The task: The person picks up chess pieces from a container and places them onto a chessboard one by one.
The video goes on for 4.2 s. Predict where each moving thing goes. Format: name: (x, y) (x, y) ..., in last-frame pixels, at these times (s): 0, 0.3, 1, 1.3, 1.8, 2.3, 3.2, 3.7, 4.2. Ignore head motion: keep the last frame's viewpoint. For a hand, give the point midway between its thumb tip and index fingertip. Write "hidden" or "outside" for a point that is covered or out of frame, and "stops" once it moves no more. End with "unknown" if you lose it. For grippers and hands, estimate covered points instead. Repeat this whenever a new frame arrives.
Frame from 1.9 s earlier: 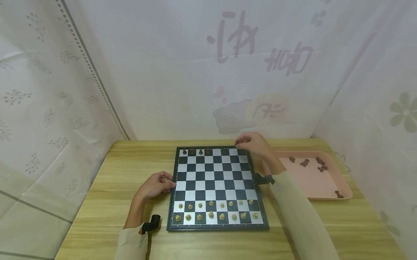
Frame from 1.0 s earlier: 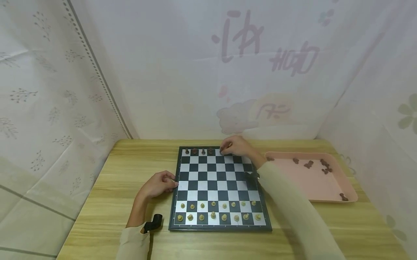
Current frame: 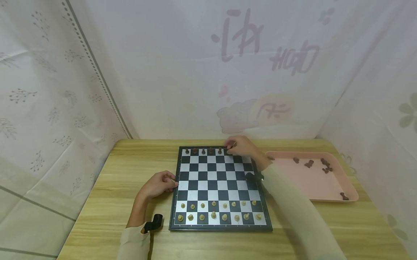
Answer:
right hand: (234, 148) (245, 144) (281, 152) (291, 154) (288, 156) (300, 154) (305, 158) (306, 158) (302, 157)

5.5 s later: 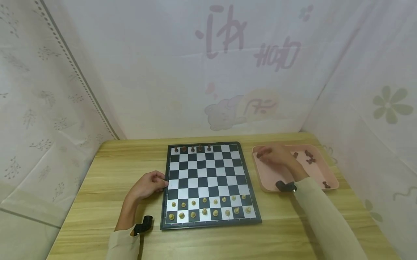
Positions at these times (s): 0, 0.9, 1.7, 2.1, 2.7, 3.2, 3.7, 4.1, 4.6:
dark brown chess bishop: (259, 155) (266, 157) (264, 158) (264, 153) (255, 149) (249, 146) (243, 143) (239, 142) (235, 141)
right hand: (267, 156) (274, 160) (271, 160) (272, 155) (263, 149) (257, 146) (250, 144) (246, 143) (242, 143)

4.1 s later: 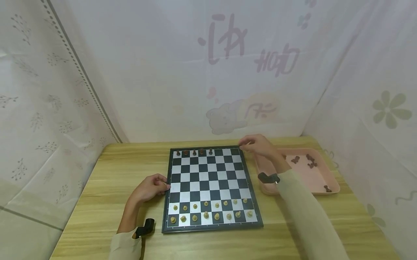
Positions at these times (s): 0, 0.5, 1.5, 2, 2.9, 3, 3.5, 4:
dark brown chess bishop: (240, 145) (237, 145) (232, 145) (227, 146) (219, 151) stops
right hand: (247, 147) (243, 146) (240, 146) (234, 147) (227, 151) (226, 151) (227, 151) (233, 147)

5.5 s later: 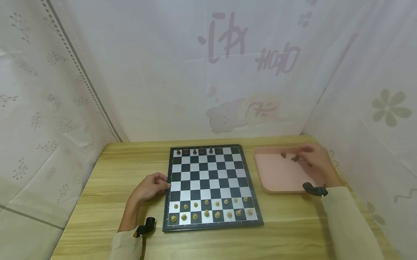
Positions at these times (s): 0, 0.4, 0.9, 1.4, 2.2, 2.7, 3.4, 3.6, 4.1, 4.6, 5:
dark brown chess knight: (295, 159) (295, 159) (293, 160) (292, 162) (288, 156) (284, 155) (269, 146) (262, 144) (248, 143) (236, 143) (229, 146)
right hand: (304, 150) (306, 154) (304, 159) (303, 161) (297, 154) (292, 153) (276, 146) (269, 145) (254, 145) (242, 144) (236, 147)

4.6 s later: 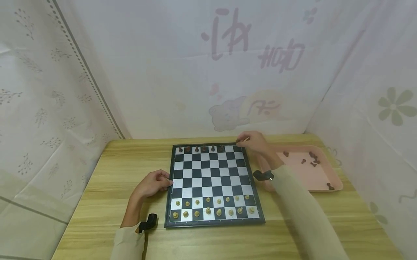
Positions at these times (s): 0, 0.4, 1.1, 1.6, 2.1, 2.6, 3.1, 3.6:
dark brown chess knight: (238, 141) (231, 144) (229, 147) stops
right hand: (244, 143) (238, 145) (236, 148) (236, 148) (236, 148) (251, 144) (277, 148) (304, 151)

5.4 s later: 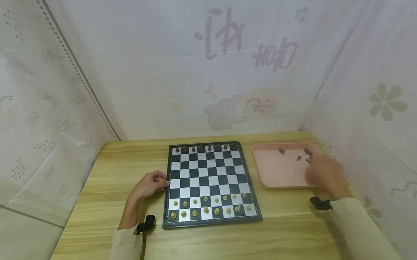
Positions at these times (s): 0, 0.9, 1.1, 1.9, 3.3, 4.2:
dark brown chess rook: hidden (274, 158) (272, 157) (268, 154) (240, 139) (234, 145)
right hand: (318, 163) (283, 158) (281, 157) (276, 153) (247, 141) (242, 145)

